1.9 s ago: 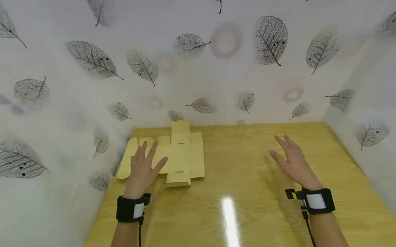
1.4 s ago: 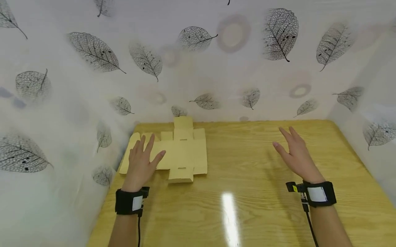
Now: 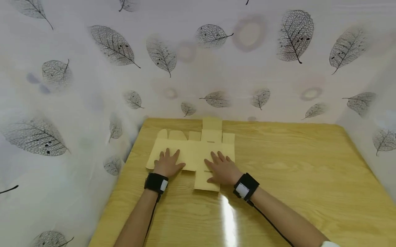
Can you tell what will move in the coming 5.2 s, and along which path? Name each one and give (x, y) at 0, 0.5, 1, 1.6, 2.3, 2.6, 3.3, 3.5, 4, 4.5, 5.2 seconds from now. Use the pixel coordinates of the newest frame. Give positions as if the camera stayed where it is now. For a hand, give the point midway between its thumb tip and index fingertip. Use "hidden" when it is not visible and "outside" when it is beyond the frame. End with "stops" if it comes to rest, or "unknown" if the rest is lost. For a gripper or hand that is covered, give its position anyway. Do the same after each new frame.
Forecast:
tan cardboard box: (193, 155) (225, 163) (229, 164) (233, 172) (236, 170) (235, 169) (235, 162) (235, 156) stops
left hand: (181, 157) (210, 166) (231, 152) (220, 167) (201, 141) (193, 145) (197, 141) (198, 135) (201, 134) (201, 134) (209, 131)
right hand: (206, 172) (240, 180) (215, 188) (249, 178) (240, 139) (235, 135) (238, 123) (238, 116) (235, 123) (234, 126) (232, 138)

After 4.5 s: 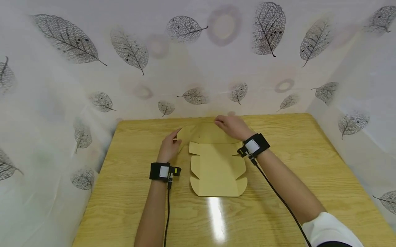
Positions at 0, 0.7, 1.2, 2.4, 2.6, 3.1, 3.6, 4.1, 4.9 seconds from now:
left hand: (181, 134) (189, 130) (201, 137) (199, 137) (199, 137) (189, 132) (187, 141) (189, 147) (197, 149)
right hand: (214, 123) (213, 135) (214, 138) (214, 138) (214, 138) (214, 140) (214, 139) (214, 139) (216, 135)

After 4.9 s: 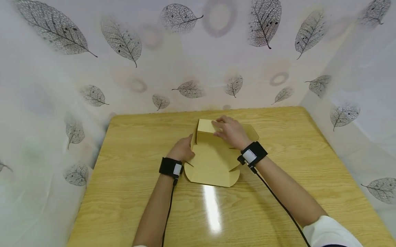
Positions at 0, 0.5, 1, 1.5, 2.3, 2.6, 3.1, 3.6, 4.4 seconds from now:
tan cardboard box: (213, 147) (215, 149) (211, 154) (209, 156) (209, 150) stops
left hand: (193, 143) (202, 137) (196, 140) (194, 139) (195, 128) stops
right hand: (212, 129) (212, 132) (209, 140) (207, 141) (208, 134) (227, 131) (228, 133) (229, 139) (224, 143)

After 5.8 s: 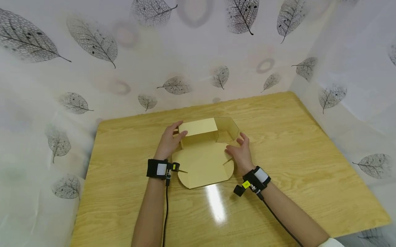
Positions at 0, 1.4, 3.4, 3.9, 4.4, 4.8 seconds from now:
tan cardboard box: (202, 145) (202, 145) (202, 136) (223, 120) (221, 118) (207, 127)
left hand: (185, 126) (186, 125) (184, 124) (200, 122) (196, 123) (192, 133)

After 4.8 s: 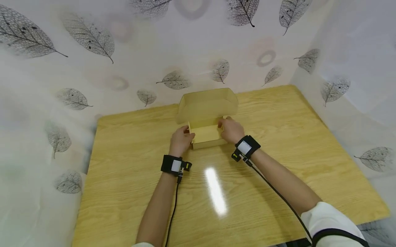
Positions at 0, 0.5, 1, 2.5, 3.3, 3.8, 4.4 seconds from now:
tan cardboard box: (207, 123) (206, 123) (206, 124) (209, 123) (207, 131) stops
left hand: (192, 129) (179, 121) (182, 115) (196, 131) (186, 120) stops
right hand: (222, 130) (228, 123) (228, 110) (226, 130) (229, 116) (227, 120) (225, 121)

